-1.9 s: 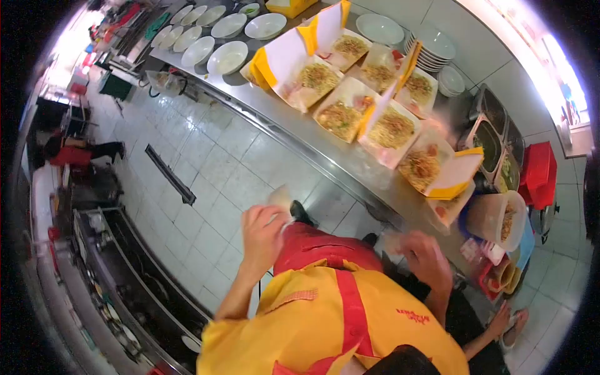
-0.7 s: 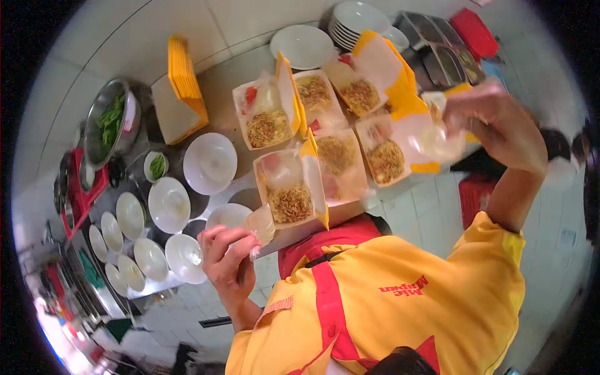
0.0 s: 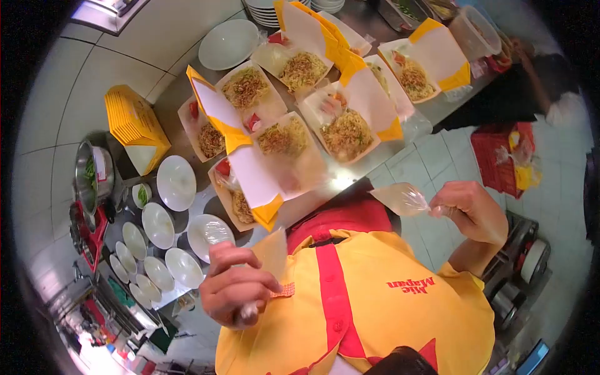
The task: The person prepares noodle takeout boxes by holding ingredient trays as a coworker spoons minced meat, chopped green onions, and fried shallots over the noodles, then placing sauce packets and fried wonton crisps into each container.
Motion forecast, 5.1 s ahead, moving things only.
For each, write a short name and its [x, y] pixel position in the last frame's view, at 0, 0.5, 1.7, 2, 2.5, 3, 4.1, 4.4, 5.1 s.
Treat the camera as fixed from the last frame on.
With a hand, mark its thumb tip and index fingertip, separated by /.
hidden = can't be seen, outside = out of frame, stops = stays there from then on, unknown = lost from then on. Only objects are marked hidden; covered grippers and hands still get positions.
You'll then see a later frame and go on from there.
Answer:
clear bag of broth: [270, 253] [279, 106] [320, 148] [316, 154] [311, 155] [313, 152] [334, 124] [330, 123] [330, 123]
clear bag of broth: [401, 199] [467, 131] [402, 131] hidden hidden hidden hidden hidden hidden
left hand: [264, 291]/[265, 284] [301, 87]/[292, 94] [335, 112]/[330, 123] [324, 118]/[318, 130] [308, 120]/[302, 133] [304, 117]/[298, 122] [358, 133]/[347, 112] [367, 157]/[355, 140] [297, 202]/[289, 189]
right hand: [438, 211]/[438, 210] [485, 140]/[486, 137] [438, 133]/[425, 131] [424, 68]/[406, 56] [391, 83]/[386, 86] [341, 73]/[335, 70] [378, 75]/[376, 68] [376, 73]/[375, 70] [313, 173]/[306, 171]

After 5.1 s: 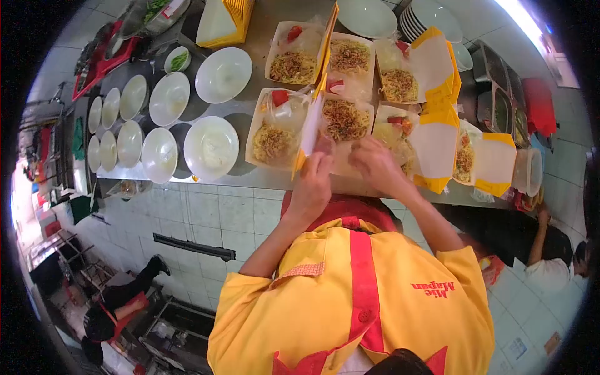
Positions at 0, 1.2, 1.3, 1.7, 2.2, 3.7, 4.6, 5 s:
translucent plastic bucket: hidden hidden hidden hidden hidden hidden [317, 258] [273, 282]
left hand: [327, 175]/[330, 160] [263, 108]/[263, 105] [263, 117]/[263, 111] [257, 167]/[259, 158] [285, 43]/[280, 40] [270, 293]/[283, 277] [289, 269]/[284, 262] [261, 302]/[245, 289]
right hand: [358, 164]/[355, 158] [295, 105]/[293, 101] [297, 102]/[295, 98] [274, 58]/[269, 51] [314, 13]/[317, 12] [341, 197]/[339, 191] [345, 275]/[348, 265] [279, 254]/[282, 244]

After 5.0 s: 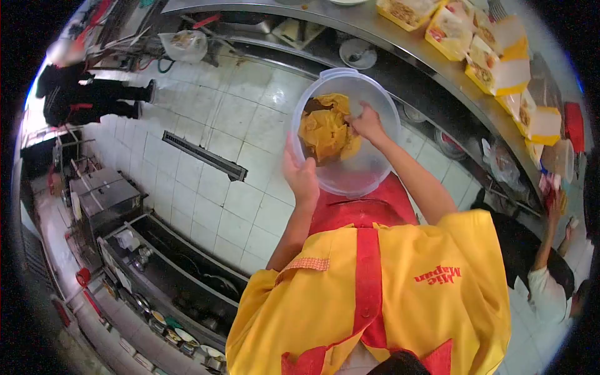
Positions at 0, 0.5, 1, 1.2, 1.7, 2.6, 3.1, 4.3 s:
translucent plastic bucket: [344, 133] [303, 99] [265, 51] [253, 51] [243, 64] [301, 46] [327, 118] [393, 123]
fried wonton crisp: [335, 122] [371, 7] outside stops
fried wonton crisp: hidden hidden hidden [258, 77] outside outside stops
fried wonton crisp: hidden hidden hidden hidden hidden [281, 85] outside [448, 38]
left hand: [310, 162]/[295, 137] [273, 131]/[261, 126] [240, 91]/[229, 91] [227, 91]/[216, 85] [210, 99]/[201, 95] [280, 98]/[261, 90] [292, 162]/[277, 153] [376, 167]/[364, 156]
right hand: [350, 121]/[355, 115] [387, 8]/[390, 5] [289, 33]/[284, 30] [266, 76]/[263, 74] outside [289, 68]/[284, 66] outside [453, 4]/[451, 3]

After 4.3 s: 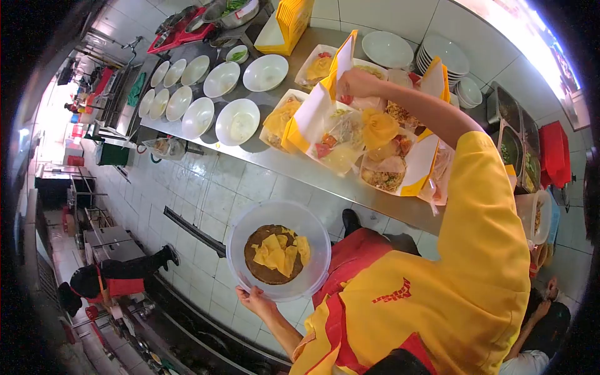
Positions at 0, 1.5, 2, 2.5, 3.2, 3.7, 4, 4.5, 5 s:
translucent plastic bucket: [278, 250] [275, 250] [273, 256] [270, 254] [273, 243] [274, 245] [275, 245] [258, 245] [252, 245]
left hand: [257, 288]/[246, 281] [254, 289]/[244, 288] [255, 295]/[245, 293] [252, 292]/[242, 293] [251, 283]/[242, 282] [252, 283]/[243, 280] [253, 284]/[244, 281] [241, 278]/[231, 273] [228, 276]/[213, 260]
right hand: [345, 94]/[344, 91] [361, 105]/[360, 96] [365, 65]/[361, 65] [359, 53]/[354, 51] [372, 66]/[376, 61] [336, 109]/[340, 96] [331, 111]/[330, 105] [314, 180]/[310, 170] [261, 236]/[259, 230]

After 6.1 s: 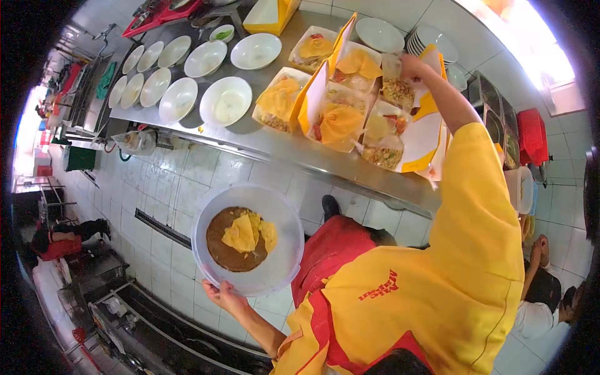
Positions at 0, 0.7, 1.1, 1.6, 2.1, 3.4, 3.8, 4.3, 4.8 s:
translucent plastic bucket: [247, 240] [271, 220] [266, 221] [261, 238] [263, 215] [252, 219] [254, 221] [252, 219] [247, 237]
fried wonton crisp: hidden hidden hidden [251, 217] [259, 210] [402, 67] [397, 68] [395, 72] [398, 74]
left hand: [227, 282]/[216, 280] [248, 269]/[232, 258] [244, 264]/[222, 246] [236, 273]/[217, 257] [234, 257]/[221, 252] [231, 263]/[221, 262] [234, 265]/[223, 263] [227, 261]/[217, 259] [215, 271]/[204, 264]
right hand: [403, 71]/[407, 68] [409, 100]/[409, 97] [314, 223]/[310, 217] [254, 202]/[258, 199] [270, 200]/[274, 198] [383, 95]/[384, 92] [402, 96]/[400, 94] [412, 88]/[410, 83] [390, 143]/[388, 135]

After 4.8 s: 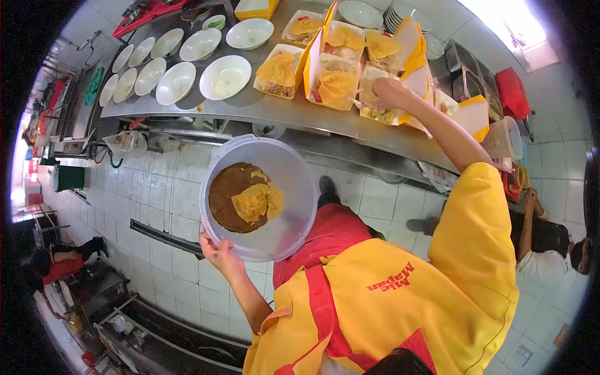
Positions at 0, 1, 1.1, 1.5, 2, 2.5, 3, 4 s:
translucent plastic bucket: [259, 199] [249, 205] [251, 205] [244, 202] [243, 216] [255, 204] [261, 190] [270, 198]
fried wonton crisp: [250, 202] [250, 202] [250, 202] [250, 202] [249, 197] [247, 203] [290, 152] [372, 102]
fried wonton crisp: [275, 200] [275, 200] [275, 200] [275, 200] [275, 200] [275, 200] [275, 200] [290, 190]
left hand: [227, 241]/[215, 234] [221, 245]/[210, 238] [222, 245]/[211, 238] [221, 241]/[201, 222] [235, 253]/[208, 230] [235, 247]/[211, 221] [230, 235]/[217, 227] [243, 233]/[233, 229]
right hand: [384, 98]/[381, 92] [387, 122]/[385, 118] [387, 126]/[384, 119] [313, 171]/[313, 165] [253, 193]/[246, 181] [250, 203]/[245, 189] [313, 155]/[311, 150] [296, 195]/[293, 191]

